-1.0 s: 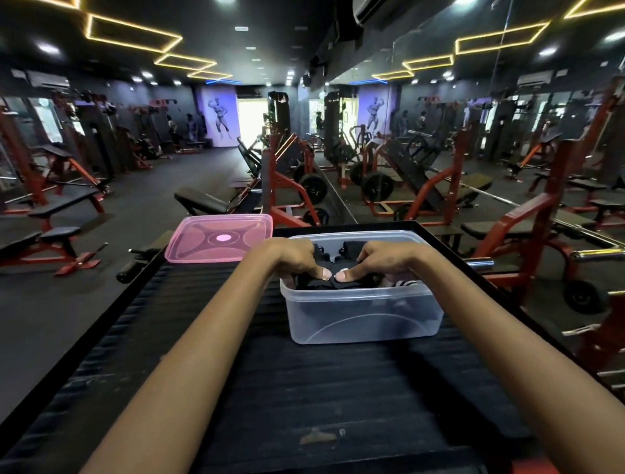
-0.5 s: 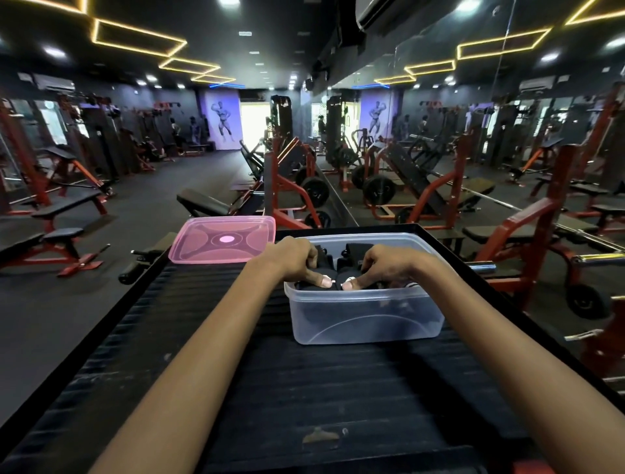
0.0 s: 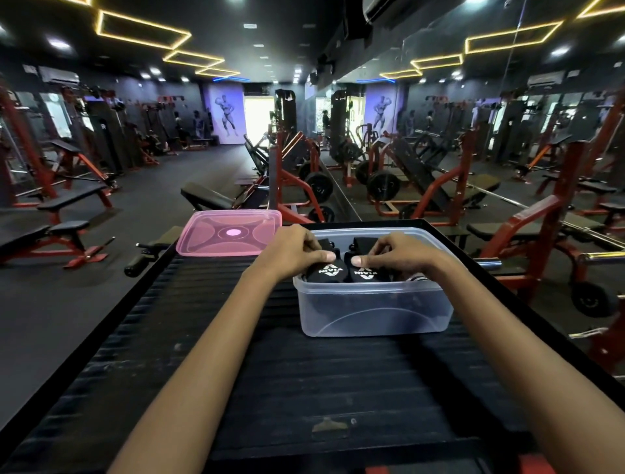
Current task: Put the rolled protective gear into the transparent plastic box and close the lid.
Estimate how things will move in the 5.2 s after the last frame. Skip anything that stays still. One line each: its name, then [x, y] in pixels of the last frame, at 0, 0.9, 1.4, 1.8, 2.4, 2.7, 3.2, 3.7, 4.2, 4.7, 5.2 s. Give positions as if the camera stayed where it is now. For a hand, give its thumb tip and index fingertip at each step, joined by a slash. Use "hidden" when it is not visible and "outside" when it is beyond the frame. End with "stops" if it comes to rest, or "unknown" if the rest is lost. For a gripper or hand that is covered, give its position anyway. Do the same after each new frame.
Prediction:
pink plastic lid: [231, 233] [214, 227] [222, 232] [225, 232] [218, 224] [206, 200] [326, 182] [389, 198] [380, 250] [375, 253] [371, 254]
left hand: [333, 256]/[320, 254] [188, 236]/[187, 236] [181, 239]/[182, 239] [180, 246]/[184, 242] [159, 231]/[163, 223] [142, 213]/[148, 202] [257, 187]/[258, 176] [292, 191]/[297, 207] [293, 239]/[302, 230] [291, 250]/[302, 237] [308, 229]/[300, 230]
right hand: [349, 261]/[370, 265] [237, 226]/[246, 226] [259, 242]/[273, 231] [278, 245]/[278, 236] [277, 237]/[281, 224] [277, 201]/[281, 192] [400, 179]/[395, 187] [466, 185]/[455, 193] [444, 246]/[438, 236] [438, 235]/[432, 229] [428, 223]/[416, 224]

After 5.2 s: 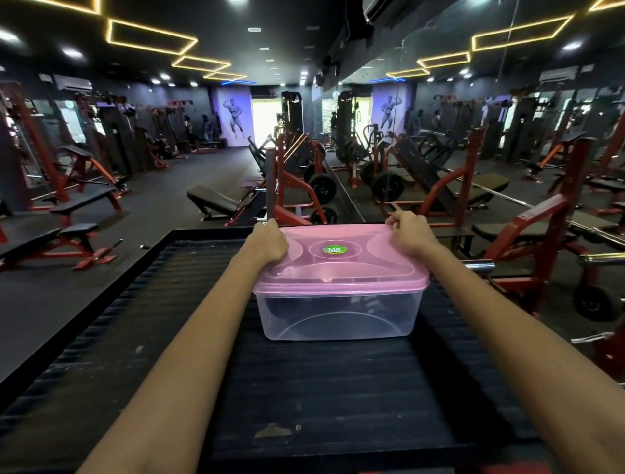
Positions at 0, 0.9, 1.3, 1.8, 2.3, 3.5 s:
left hand: [276, 231]/[270, 232] [278, 225]/[275, 234] [282, 224]/[272, 227] [293, 251]/[278, 238] [297, 252]/[279, 235] [259, 278]/[263, 257]
right hand: [398, 224]/[388, 225] [381, 221]/[388, 229] [380, 216]/[388, 221] [376, 234]/[389, 238] [379, 239]/[392, 243] [290, 271]/[304, 266]

